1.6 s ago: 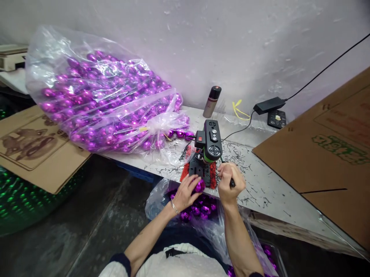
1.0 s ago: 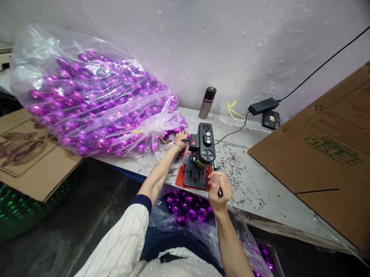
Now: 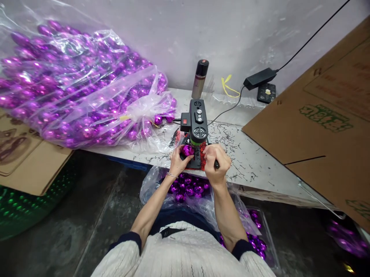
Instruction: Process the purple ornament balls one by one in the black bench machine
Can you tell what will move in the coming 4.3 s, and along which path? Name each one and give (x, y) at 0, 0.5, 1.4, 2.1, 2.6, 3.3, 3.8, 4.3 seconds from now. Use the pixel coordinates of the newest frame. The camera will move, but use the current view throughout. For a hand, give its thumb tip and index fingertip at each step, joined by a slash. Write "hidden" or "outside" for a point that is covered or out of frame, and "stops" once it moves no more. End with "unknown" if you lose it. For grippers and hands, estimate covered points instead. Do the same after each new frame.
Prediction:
black machine lever handle: (216, 163) (216, 163) (215, 164) (211, 167) (209, 170) (216, 164) (213, 165) (212, 166)
purple ornament ball: (178, 146) (190, 154) (190, 150) (191, 151) (190, 150) (189, 149) hidden hidden
right hand: (210, 150)/(204, 158) (210, 151)/(204, 159) (209, 152)/(203, 158) (207, 157)/(200, 163) (206, 164)/(200, 167) (210, 153)/(204, 161) (208, 155)/(203, 163) (207, 156)/(202, 165)

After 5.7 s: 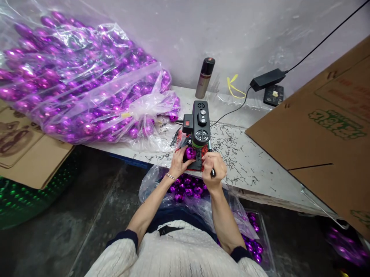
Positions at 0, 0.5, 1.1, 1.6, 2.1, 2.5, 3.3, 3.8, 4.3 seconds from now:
purple ornament ball: (173, 116) (173, 116) (173, 116) (173, 116) (173, 116) (171, 118) (172, 148) (189, 151) (192, 153)
left hand: (195, 160)/(189, 146) (198, 160)/(191, 146) (197, 158)/(192, 147) (197, 158)/(191, 145) (190, 197)/(190, 183) (175, 124)/(171, 120) (170, 145)/(172, 145) (193, 157)/(188, 145) (196, 159)/(190, 146)
right hand: (207, 159)/(202, 166) (206, 161)/(200, 166) (205, 166)/(201, 168) (212, 157)/(205, 164) (209, 158)/(203, 165) (209, 159)/(203, 168) (211, 153)/(205, 162) stops

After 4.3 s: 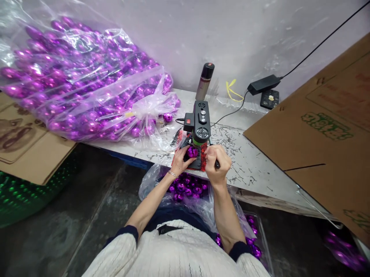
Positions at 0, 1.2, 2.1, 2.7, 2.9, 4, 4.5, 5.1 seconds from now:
black machine lever handle: (217, 163) (208, 169) (214, 165) (213, 171) (212, 170) (216, 166) (215, 167) (210, 171)
purple ornament ball: (168, 118) (168, 118) (168, 118) (169, 116) (168, 121) (192, 150) stops
left hand: (195, 159)/(190, 146) (195, 158)/(191, 146) (187, 193)/(189, 181) (174, 116)/(171, 119) (172, 119)/(169, 118) (195, 157)/(188, 145) (195, 160)/(188, 148) (195, 160)/(189, 147)
right hand: (210, 151)/(204, 158) (206, 163)/(200, 166) (209, 154)/(203, 163) (208, 157)/(203, 165) (208, 157)/(202, 165) (210, 152)/(204, 158) (210, 153)/(203, 160) (206, 160)/(201, 165)

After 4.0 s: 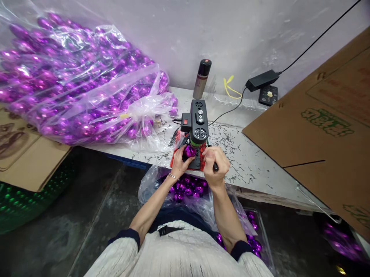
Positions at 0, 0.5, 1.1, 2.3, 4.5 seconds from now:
black machine lever handle: (215, 165) (213, 166) (208, 169) (216, 164) (213, 159)
left hand: (193, 156)/(186, 145) (193, 160)/(186, 147) (194, 159)/(187, 147) (194, 159)/(188, 147) (168, 146)/(170, 147)
right hand: (208, 153)/(202, 159) (208, 154)/(201, 161) (204, 161)/(199, 166) (209, 153)/(203, 161) unknown

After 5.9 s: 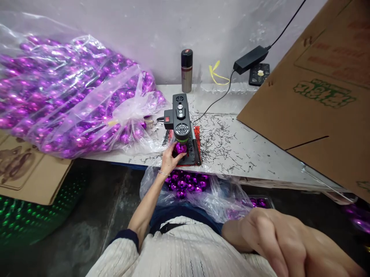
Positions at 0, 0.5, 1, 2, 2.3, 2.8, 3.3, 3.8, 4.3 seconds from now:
black machine lever handle: (197, 154) (197, 154) (197, 154) (197, 166) (197, 166) (202, 154) (199, 159) stops
left hand: (185, 154)/(178, 143) (189, 156)/(182, 144) (189, 155)/(181, 144) (190, 155)/(181, 145) (190, 155)/(181, 144) (189, 154)/(181, 143) (187, 183)/(187, 174) (146, 124)/(146, 121) (144, 134)/(146, 130)

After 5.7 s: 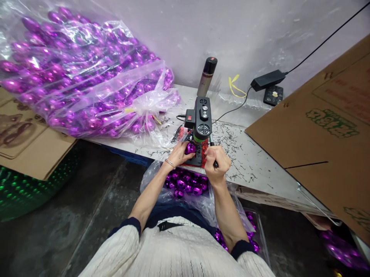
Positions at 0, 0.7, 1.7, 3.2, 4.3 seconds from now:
black machine lever handle: (215, 162) (212, 165) (207, 166) (212, 164) (218, 159)
purple ornament ball: hidden hidden hidden (166, 115) (190, 148)
left hand: (194, 155)/(191, 143) (196, 156)/(191, 143) (195, 155)/(190, 143) (172, 117)/(167, 115) (194, 154)/(188, 143)
right hand: (209, 151)/(203, 158) (207, 157)/(202, 163) (204, 163)/(200, 165) (208, 154)/(202, 162) (212, 146)/(206, 154)

